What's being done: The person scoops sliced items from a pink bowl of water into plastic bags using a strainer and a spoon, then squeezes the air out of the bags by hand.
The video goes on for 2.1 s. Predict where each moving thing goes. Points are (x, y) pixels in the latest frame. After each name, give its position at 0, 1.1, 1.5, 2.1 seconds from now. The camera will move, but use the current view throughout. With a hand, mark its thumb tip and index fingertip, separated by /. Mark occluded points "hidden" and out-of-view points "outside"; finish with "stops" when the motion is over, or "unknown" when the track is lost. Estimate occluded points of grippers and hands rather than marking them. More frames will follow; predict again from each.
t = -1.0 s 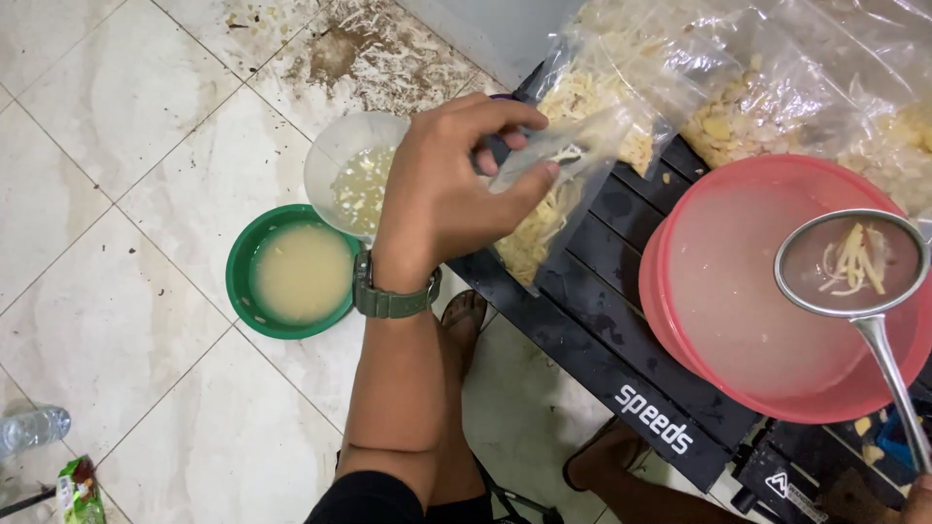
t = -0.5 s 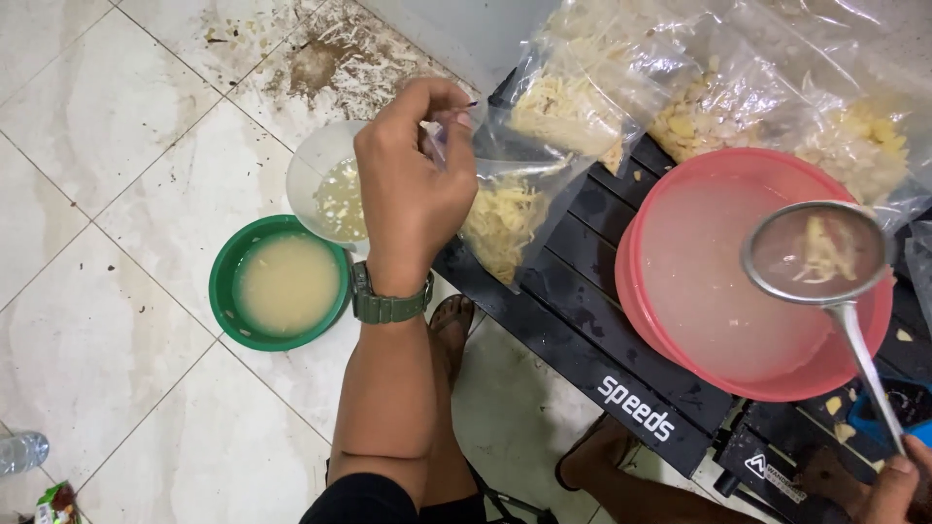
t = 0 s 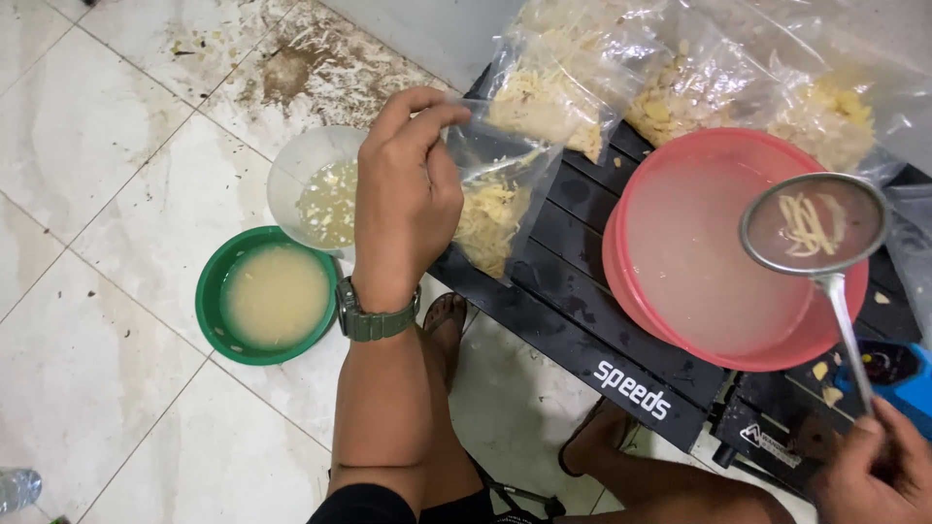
metal mesh strainer: (815, 229) (610, 64) (530, 100) (497, 127)
clear plastic bag of yellow slices: (498, 192) (494, 206) (479, 211) (471, 212)
left hand: (429, 145)/(468, 120) (456, 154)/(470, 93) (434, 149)/(439, 85) (422, 134)/(429, 121)
right hand: (869, 419)/(878, 400) (818, 284)/(834, 267) (765, 250)/(772, 232) (726, 265)/(705, 266)

